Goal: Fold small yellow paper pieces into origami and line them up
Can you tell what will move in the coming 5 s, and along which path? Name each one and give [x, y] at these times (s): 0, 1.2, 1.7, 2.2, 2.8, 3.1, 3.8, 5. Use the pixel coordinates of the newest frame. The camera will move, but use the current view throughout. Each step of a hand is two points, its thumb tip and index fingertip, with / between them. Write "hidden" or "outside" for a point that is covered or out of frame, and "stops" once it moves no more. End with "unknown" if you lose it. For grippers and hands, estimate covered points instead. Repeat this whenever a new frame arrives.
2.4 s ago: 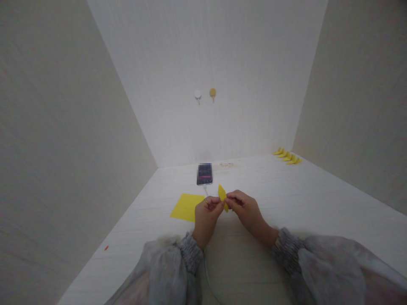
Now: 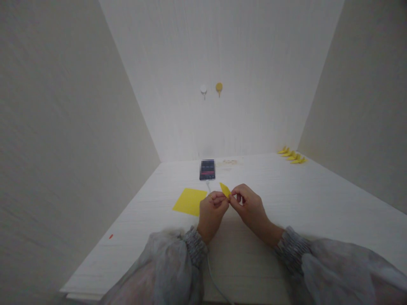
folded yellow origami paper: [226, 191] [225, 193] [226, 192] [227, 193] [229, 194] [229, 195] [229, 197] [227, 202]
left hand: [229, 200]/[228, 198] [226, 198]/[225, 196] [227, 197]/[226, 197] [228, 199]/[228, 198] [229, 201]/[231, 198] [228, 199]/[228, 197] [227, 198]/[226, 197] [226, 201]/[213, 196]

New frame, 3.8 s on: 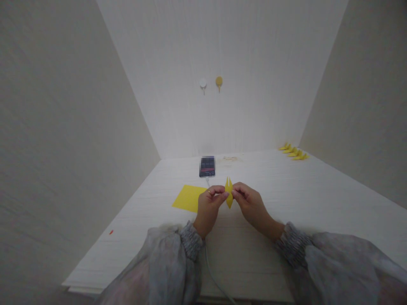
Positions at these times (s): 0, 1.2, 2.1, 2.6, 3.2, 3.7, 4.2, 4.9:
folded yellow origami paper: [229, 192] [227, 196] [224, 202] [227, 200] [223, 200] [229, 207] stops
left hand: [227, 193]/[226, 192] [226, 196]/[213, 191] [225, 198]/[211, 192] [229, 199]/[214, 190] [225, 198]/[209, 192] [233, 206]/[216, 197] [232, 207]/[217, 197] [234, 205]/[226, 204]
right hand: [233, 191]/[231, 197] [229, 196]/[228, 199] [225, 204]/[224, 207] [224, 209]/[226, 214] [226, 202]/[225, 205] [230, 197]/[229, 200] [229, 196]/[228, 198] [231, 197]/[229, 201]

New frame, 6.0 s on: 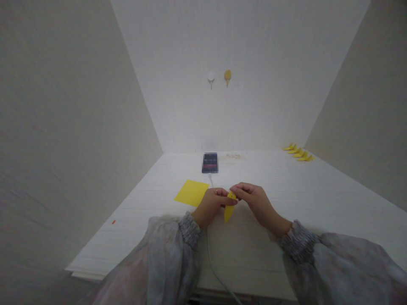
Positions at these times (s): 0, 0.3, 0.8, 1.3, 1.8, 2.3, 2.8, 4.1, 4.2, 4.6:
folded yellow origami paper: [230, 205] [230, 205] [227, 198] [229, 194] stops
left hand: [238, 202]/[230, 200] [238, 200]/[229, 200] [233, 191]/[227, 195] [230, 188]/[228, 188] [229, 187]/[229, 185] [230, 193]/[232, 186] [233, 195]/[232, 189] [232, 189]/[224, 185] [232, 189]/[223, 185] [232, 189]/[219, 188]
right hand: [233, 189]/[232, 194] [233, 189]/[233, 194] [231, 190]/[229, 189] [230, 195]/[231, 198] [233, 198]/[230, 192] [237, 195]/[235, 193] [236, 191]/[237, 192] [234, 188]/[237, 190] stops

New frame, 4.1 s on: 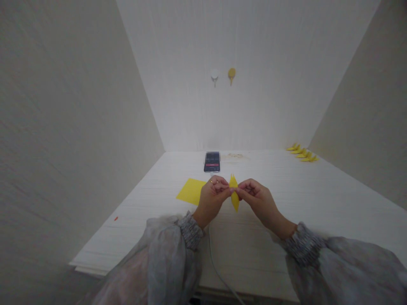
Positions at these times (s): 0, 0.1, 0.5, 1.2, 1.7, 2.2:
folded yellow origami paper: [234, 192] [235, 192] [234, 194] [233, 197] [232, 199] [233, 202]
left hand: [235, 190]/[227, 185] [234, 190]/[225, 185] [235, 189]/[222, 188] [237, 190]/[236, 194] [234, 186]/[235, 195] [232, 184]/[230, 197]
right hand: [236, 189]/[240, 191] [236, 189]/[240, 191] [236, 190]/[239, 190] [233, 194]/[237, 196] [232, 195]/[237, 199] [233, 196]/[237, 200]

